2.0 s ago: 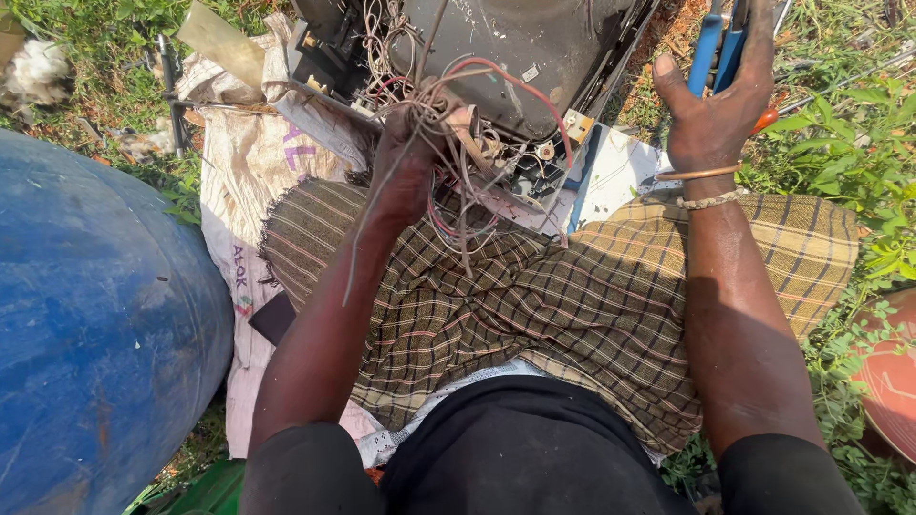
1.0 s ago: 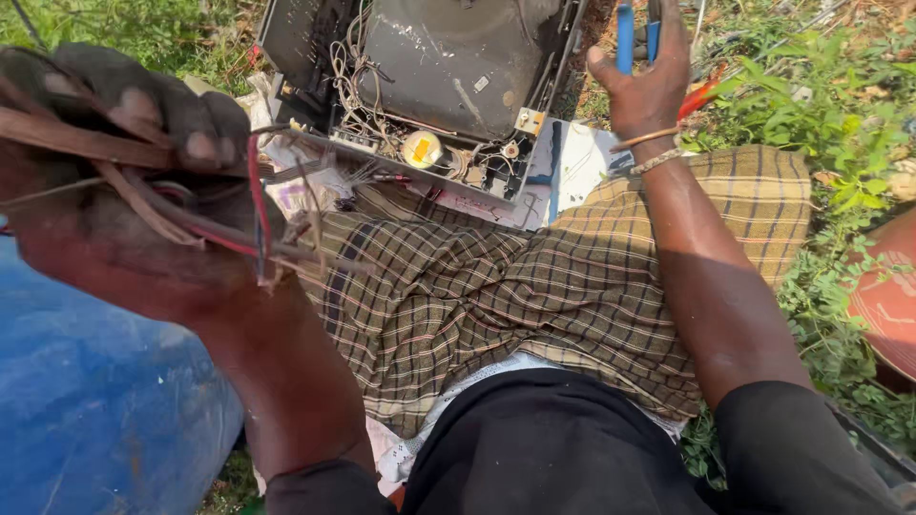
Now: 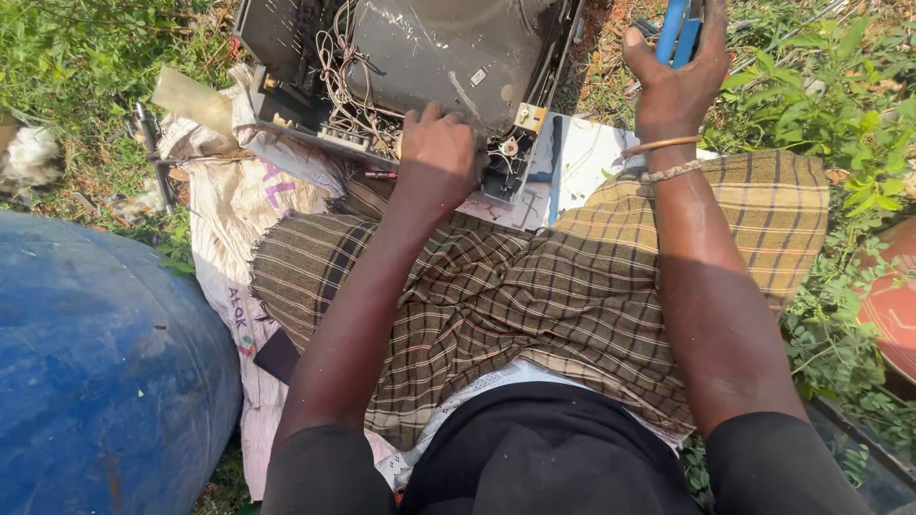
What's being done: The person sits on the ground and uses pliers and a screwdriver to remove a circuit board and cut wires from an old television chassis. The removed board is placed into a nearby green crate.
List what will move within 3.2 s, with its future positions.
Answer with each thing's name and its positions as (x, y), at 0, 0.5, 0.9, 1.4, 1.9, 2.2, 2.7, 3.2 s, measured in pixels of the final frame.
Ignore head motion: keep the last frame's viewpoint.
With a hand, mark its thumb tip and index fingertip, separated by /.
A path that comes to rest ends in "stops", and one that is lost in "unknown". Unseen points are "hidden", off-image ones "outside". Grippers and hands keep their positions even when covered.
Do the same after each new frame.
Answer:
blue-handled metal snips: (680, 24) (673, 26) (704, 27) (689, 8) (705, 6) (700, 9) (691, 7) (683, 51)
open CRT television chassis: (426, 50) (426, 50) (426, 50) (426, 50) (426, 50) (426, 50) (407, 43) (369, 14)
left hand: (480, 153)/(477, 149) (497, 138)/(485, 138) unknown
right hand: (627, 42)/outside (626, 48)/outside (655, 69)/(714, 12) (632, 40)/outside (645, 44)/outside (641, 49)/outside (632, 52)/outside (633, 93)/(690, 1)

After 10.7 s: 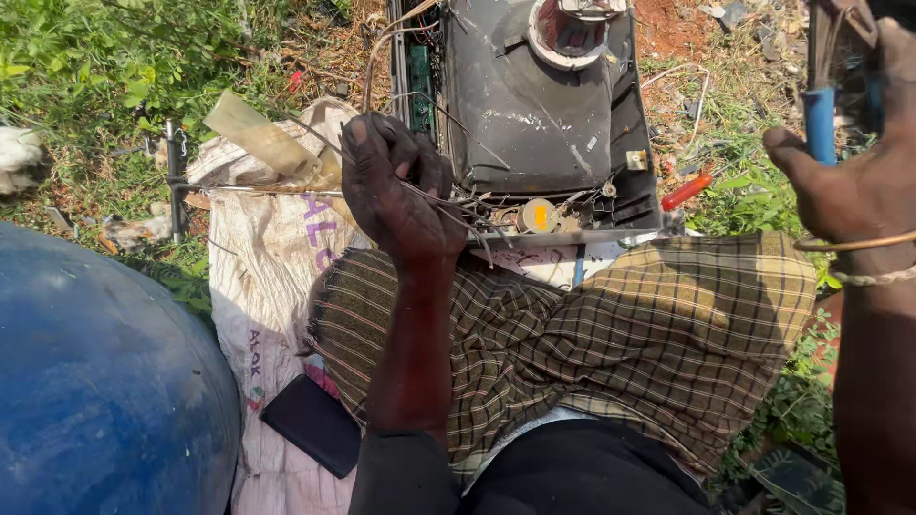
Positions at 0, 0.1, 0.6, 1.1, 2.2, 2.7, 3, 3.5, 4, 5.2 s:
blue-handled metal snips: hidden (774, 141) (547, 254) (537, 244) (552, 281) (651, 212) (637, 215) (660, 215) (665, 212) (692, 210)
tangle of thin beige wires: (408, 172) (426, 175) (416, 189) (431, 202) hidden hidden hidden hidden hidden hidden
open CRT television chassis: (530, 79) (529, 104) (529, 104) (529, 104) (529, 104) (529, 104) (529, 104) (529, 104) (516, 121) (527, 82)
left hand: (349, 126)/(385, 147) (356, 127)/(394, 140) (350, 131)/(387, 143) (356, 141)/(404, 160) unknown

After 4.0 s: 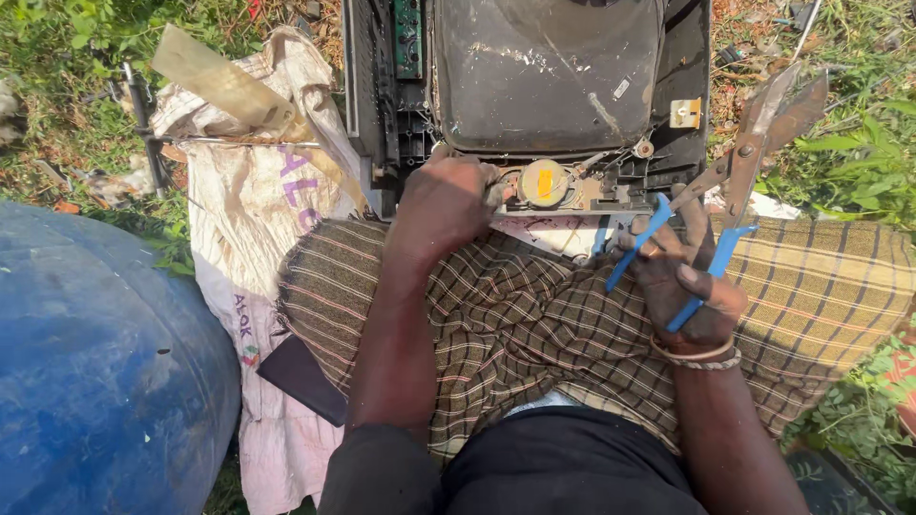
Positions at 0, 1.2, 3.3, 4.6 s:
blue-handled metal snips: (723, 193) (761, 196) outside (905, 49)
open CRT television chassis: (537, 57) (543, 9) (544, 13) (521, 6)
left hand: (503, 199)/(486, 184) (398, 43)/(391, 15) (422, 4)/outside unknown
right hand: (687, 274)/(674, 191) (709, 283)/(728, 190) outside (823, 81)/(899, 39)

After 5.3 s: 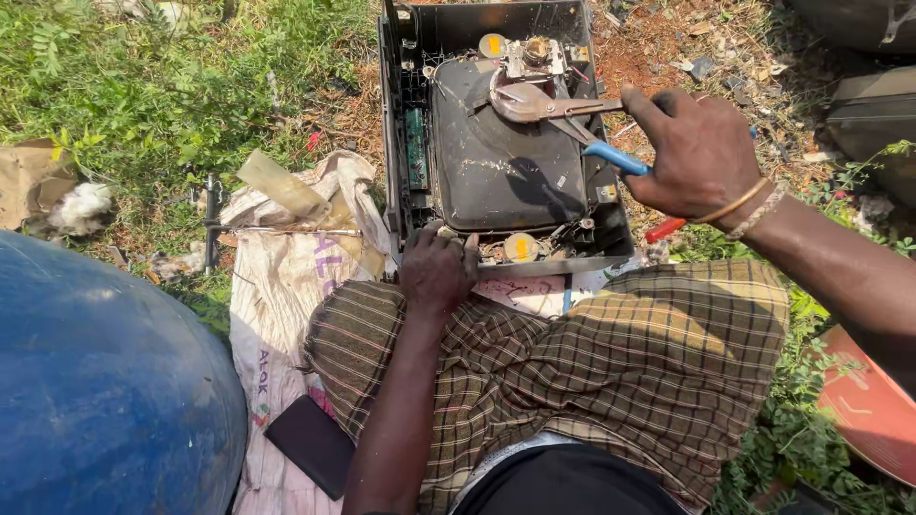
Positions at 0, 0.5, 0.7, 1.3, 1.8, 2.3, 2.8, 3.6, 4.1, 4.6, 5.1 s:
blue-handled metal snips: (570, 117) (548, 181) (591, 93) (568, 187) (613, 57) (694, 51) (632, 145) (673, 147) (697, 159) (720, 170) (743, 182)
open CRT television chassis: (504, 136) (511, 137) (512, 135) (514, 136) (514, 137) (512, 132) (494, 157) stops
white-rimmed deflection yoke: (527, 74) (527, 74) (527, 74) (527, 74) (527, 74) (527, 74) (533, 85) (452, 149) outside hidden hidden
left hand: (472, 243)/(457, 247) (479, 243)/(465, 249) (479, 240)/(466, 247) (480, 245)/(467, 253) (480, 243)/(468, 251) (475, 240)/(467, 245) (556, 90)/(532, 36) (401, 144)/(423, 135) outside (217, 432)/(309, 365) (462, 215)/(454, 210)
right hand: (618, 175)/(621, 94) (605, 195)/(576, 112) (625, 159)/(629, 81) (612, 177)/(595, 111) (643, 117)/(646, 66) (674, 112)/(701, 38) (607, 195)/(660, 147) (634, 185)/(691, 157) unknown

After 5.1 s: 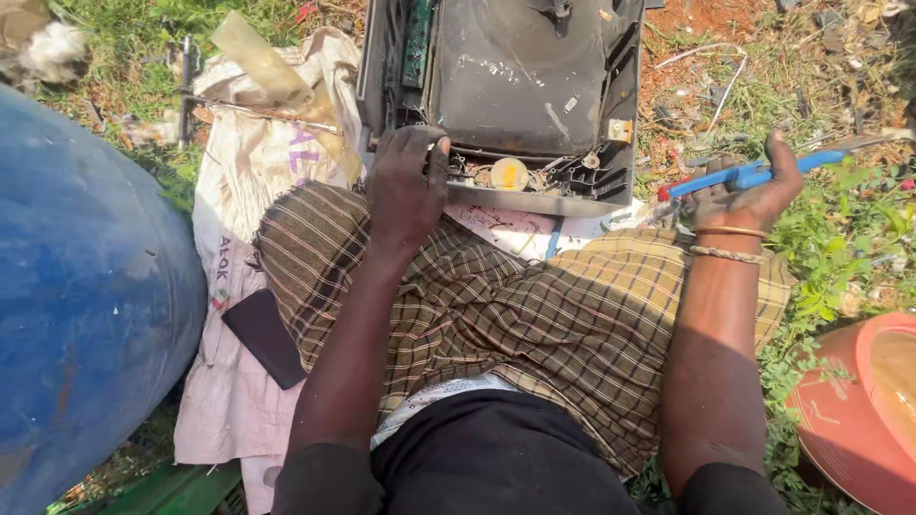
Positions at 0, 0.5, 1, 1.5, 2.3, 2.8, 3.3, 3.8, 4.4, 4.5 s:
blue-handled metal snips: (794, 164) (830, 131) (885, 199) (459, 179) (246, 156) stops
red-handled screwdriver: (670, 192) (670, 192) (670, 192) (670, 192) (686, 196) (694, 198) (843, 133) (729, 139) (713, 133) (709, 135)
left hand: (444, 144)/(438, 137) (558, 250)/(552, 242) (623, 271)/(631, 280) (461, 191)/(404, 107) (430, 90)/(419, 58) (529, 187)/(501, 195) (581, 147)/(580, 124) (605, 177)/(619, 157) (609, 168)/(617, 153) (607, 170)/(618, 152)
right hand: (785, 136)/(775, 140) (776, 120)/(789, 132) (904, 171)/outside (532, 237)/(597, 162) (687, 195)/(694, 181) (697, 205)/(703, 182) (868, 147)/(885, 132) (763, 122)/(818, 101) (740, 141)/(792, 98) (743, 148)/(788, 105)

